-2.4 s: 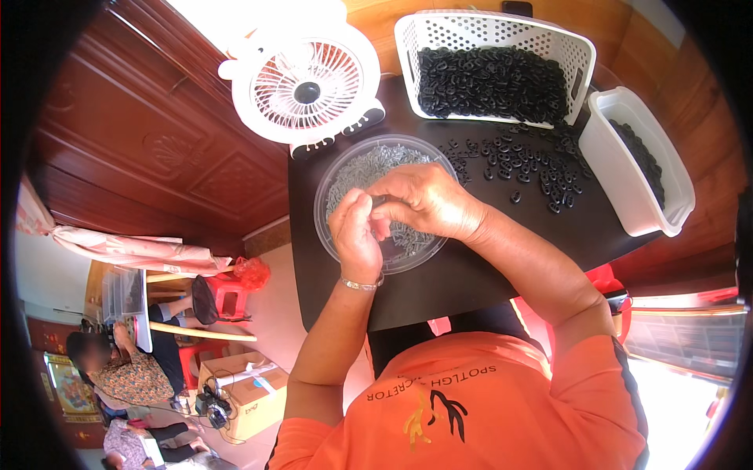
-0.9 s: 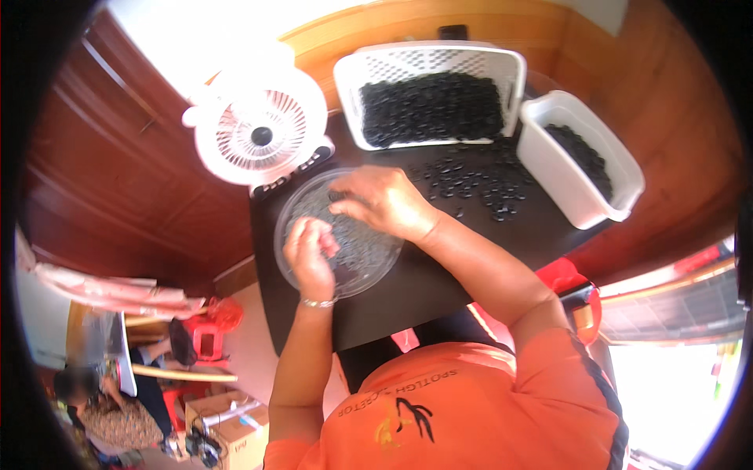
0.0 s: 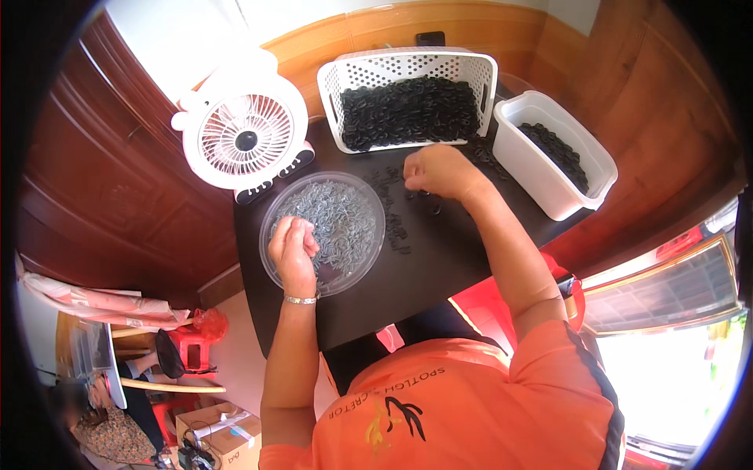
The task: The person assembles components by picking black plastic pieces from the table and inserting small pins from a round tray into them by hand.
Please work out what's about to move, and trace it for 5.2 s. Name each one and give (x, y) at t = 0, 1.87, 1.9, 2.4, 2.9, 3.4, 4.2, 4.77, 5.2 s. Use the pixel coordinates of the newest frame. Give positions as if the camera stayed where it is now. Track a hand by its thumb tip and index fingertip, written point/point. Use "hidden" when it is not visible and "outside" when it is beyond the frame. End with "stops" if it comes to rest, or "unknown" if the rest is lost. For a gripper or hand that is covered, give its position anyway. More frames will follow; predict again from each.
black oval plastic piece: hidden (300, 213) (299, 213) (281, 218) (282, 217) (309, 220) (304, 221) (300, 222) (311, 218)
left hand: (295, 220)/(308, 229) (294, 214)/(308, 216) (293, 214)/(307, 215) (276, 216)/(282, 221) (278, 218)/(283, 222) (301, 218)/(310, 223) (313, 218)/(319, 225) (295, 218)/(305, 223) (306, 219)/(313, 225)
right hand: (414, 186)/(413, 182) (305, 216)/(305, 214) (304, 216)/(304, 215) (325, 241)/(321, 234) (325, 234)/(328, 230) (316, 207)/(312, 209) (317, 207)/(327, 216) (313, 215)/(320, 222) (314, 208)/(319, 212)

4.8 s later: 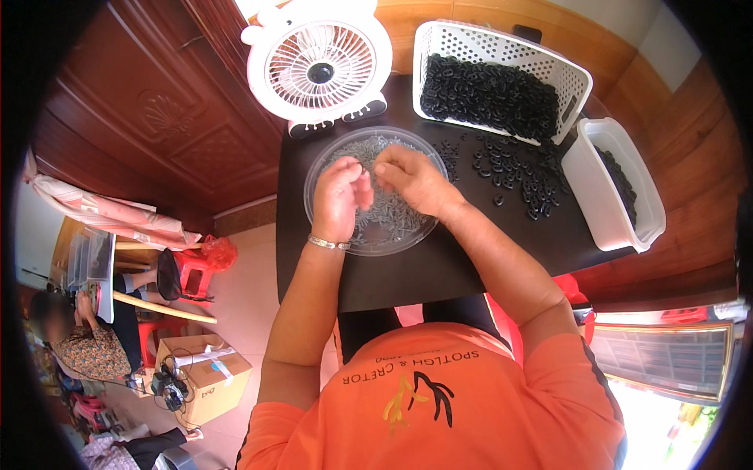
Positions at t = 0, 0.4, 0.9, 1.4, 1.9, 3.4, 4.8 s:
left hand: (357, 165)/(366, 174) (369, 169)/(374, 178) (370, 169)/(373, 181) (373, 175)/(375, 184) (372, 174)/(375, 184) (365, 173)/(367, 182) (364, 172)/(370, 180)
right hand: (378, 167)/(382, 177) (382, 161)/(384, 166) (385, 164)/(389, 168) (384, 166)/(390, 167) (387, 164)/(393, 164) (479, 156)/(479, 152) (396, 154)/(389, 151)

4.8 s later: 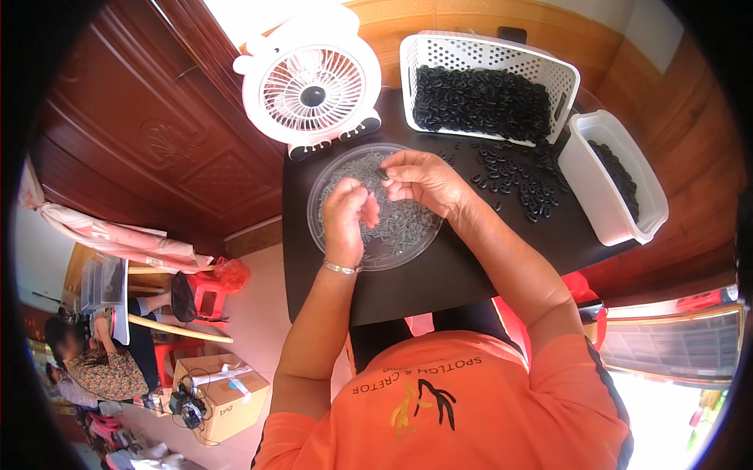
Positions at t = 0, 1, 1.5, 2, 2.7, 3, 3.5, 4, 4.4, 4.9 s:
black oval plastic piece: (382, 174) (373, 180) (378, 175) (377, 180) (368, 185) (367, 187) (371, 190) (370, 192) (372, 195) (370, 199)
right hand: (390, 170)/(384, 167) (378, 181)/(380, 176) (385, 177)/(382, 169) (383, 184)/(378, 174) (374, 191)/(372, 183) (371, 206)/(371, 183) (376, 206)/(372, 184) (371, 208)/(367, 184) (372, 211)/(368, 188) (375, 207)/(375, 197)

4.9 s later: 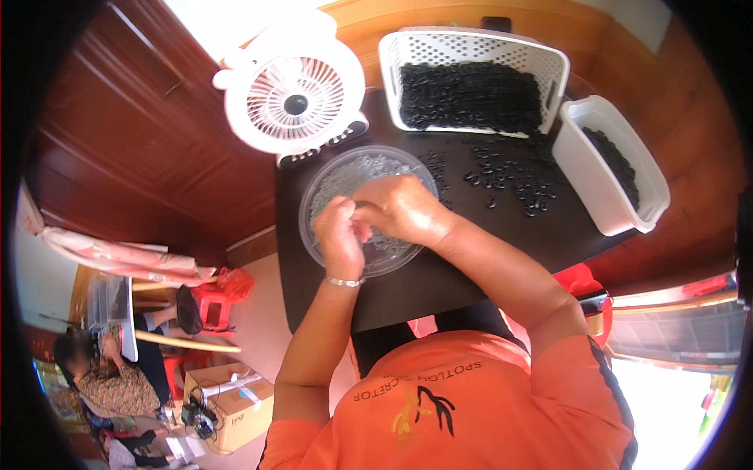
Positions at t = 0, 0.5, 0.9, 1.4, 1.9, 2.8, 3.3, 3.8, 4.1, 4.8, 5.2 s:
black oval plastic piece: hidden hidden hidden hidden (400, 156) hidden hidden (365, 193) (367, 194) (370, 197) (371, 201)
left hand: (345, 203)/(358, 210) (347, 198)/(360, 201) (347, 198)/(358, 202) (349, 199)/(359, 203) (353, 196)/(365, 202) (341, 194)/(350, 201) (340, 193)/(348, 199) (358, 198)/(364, 207) (361, 200)/(366, 209) stops
right hand: (362, 213)/(362, 203) (565, 87)/(587, 80) (477, 124)/(478, 122) (447, 144)/(447, 139) (403, 163)/(406, 159) (388, 214)/(385, 205) (375, 197)/(371, 196) (373, 193)/(367, 184) (375, 195)/(368, 188) (375, 198)/(371, 192) (374, 200)/(372, 196)

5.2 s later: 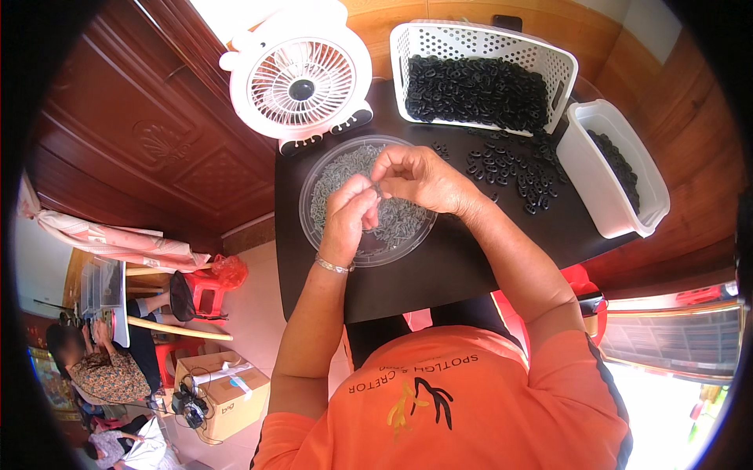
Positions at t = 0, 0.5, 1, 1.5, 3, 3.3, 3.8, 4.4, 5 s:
black oval plastic piece: (376, 189) (379, 194) (382, 198) (360, 186) (371, 188) (378, 190) (359, 185) hidden hidden
black oval plastic piece: hidden hidden hidden hidden (382, 172) (371, 174) stops
left hand: (371, 190)/(374, 202) (377, 191)/(382, 200) (378, 196)/(387, 204) (352, 185)/(357, 194) (361, 186)/(370, 192) (369, 189)/(381, 195) (348, 185)/(359, 189) (358, 186)/(366, 194) (361, 187)/(369, 195)
right hand: (380, 188)/(378, 183) (384, 190)/(379, 186) (385, 196)/(380, 190) (472, 132)/(466, 133) (391, 169)/(381, 160) (375, 175)/(368, 170) (378, 189)/(376, 178) stops

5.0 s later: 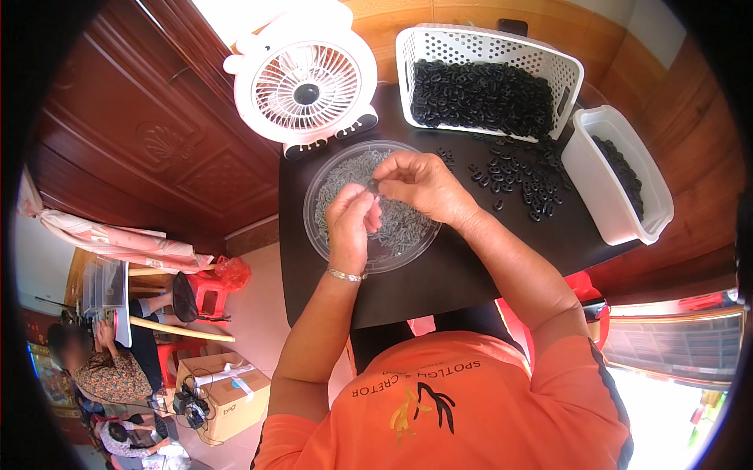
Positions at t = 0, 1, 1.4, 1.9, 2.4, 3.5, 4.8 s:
left hand: (366, 193)/(374, 201) (355, 190)/(370, 194) (358, 188)/(372, 196) (353, 188)/(366, 196) (355, 190)/(366, 198) (354, 192)/(361, 212) (352, 193)/(364, 205)
right hand: (383, 190)/(378, 181) (376, 205)/(373, 183) (375, 211)/(367, 189) (374, 203)/(366, 186) (373, 205)/(365, 191) (372, 216)/(367, 194) (375, 212)/(365, 189)

